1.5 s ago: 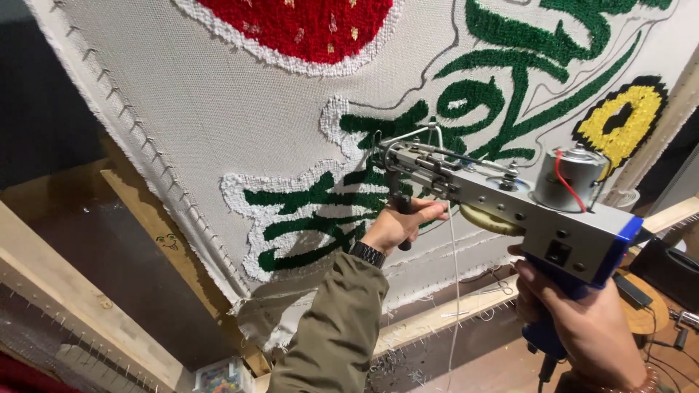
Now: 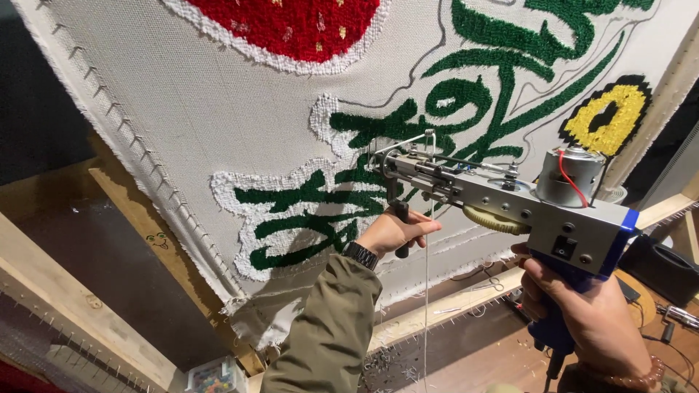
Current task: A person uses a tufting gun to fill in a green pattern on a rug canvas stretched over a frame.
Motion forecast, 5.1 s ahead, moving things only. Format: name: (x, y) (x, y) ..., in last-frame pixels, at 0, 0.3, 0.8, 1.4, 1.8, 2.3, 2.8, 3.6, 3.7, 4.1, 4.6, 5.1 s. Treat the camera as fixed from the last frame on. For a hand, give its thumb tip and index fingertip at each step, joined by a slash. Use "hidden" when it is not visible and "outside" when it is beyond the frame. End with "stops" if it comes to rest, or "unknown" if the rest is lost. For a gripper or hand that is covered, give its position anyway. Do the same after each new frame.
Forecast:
silver and blue tufting gun: (526, 212) (514, 205) (489, 196) (470, 190) (479, 191) (530, 211) (569, 217) (507, 206) (501, 202) (468, 200) (466, 196) (508, 205)
left hand: (439, 227)/(438, 230) (431, 226)/(427, 232) (430, 210)/(428, 209) (420, 194)/(422, 189) (421, 195)/(424, 187) (445, 208)/(447, 207) (460, 221)/(462, 217) (434, 220)/(435, 219) (432, 215)/(433, 215) (418, 197)/(421, 200) (417, 191)/(420, 189) (436, 201)/(441, 201)
right hand: (527, 265)/(517, 262) (514, 257)/(522, 259) (488, 251)/(482, 237) (473, 251)/(482, 227) (477, 248)/(478, 229) (527, 260)/(512, 248) (561, 267)/(565, 272) (510, 262)/(512, 255) (504, 261)/(504, 251) (471, 262)/(470, 239) (466, 250)/(467, 232) (502, 256)/(505, 251)

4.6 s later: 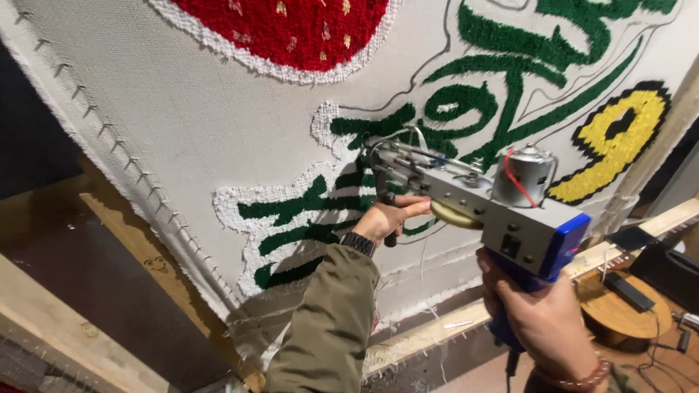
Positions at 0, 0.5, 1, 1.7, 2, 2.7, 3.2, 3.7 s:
silver and blue tufting gun: (484, 211) (533, 223) (585, 238) (537, 221) (513, 211) (496, 196) (571, 230) (615, 252)
left hand: (429, 204)/(432, 201) (452, 216)/(456, 215) (476, 229)/(479, 224) (460, 229)/(460, 227) (452, 218)/(452, 214) (439, 196)/(441, 197) (466, 217)/(471, 223) (452, 208)/(458, 211)
right hand: (488, 272)/(488, 252) (532, 282)/(533, 275) (580, 293)/(585, 311) (543, 281)/(546, 277) (525, 280)/(512, 262) (499, 262)/(493, 247) (567, 290)/(566, 288) (607, 308)/(624, 319)

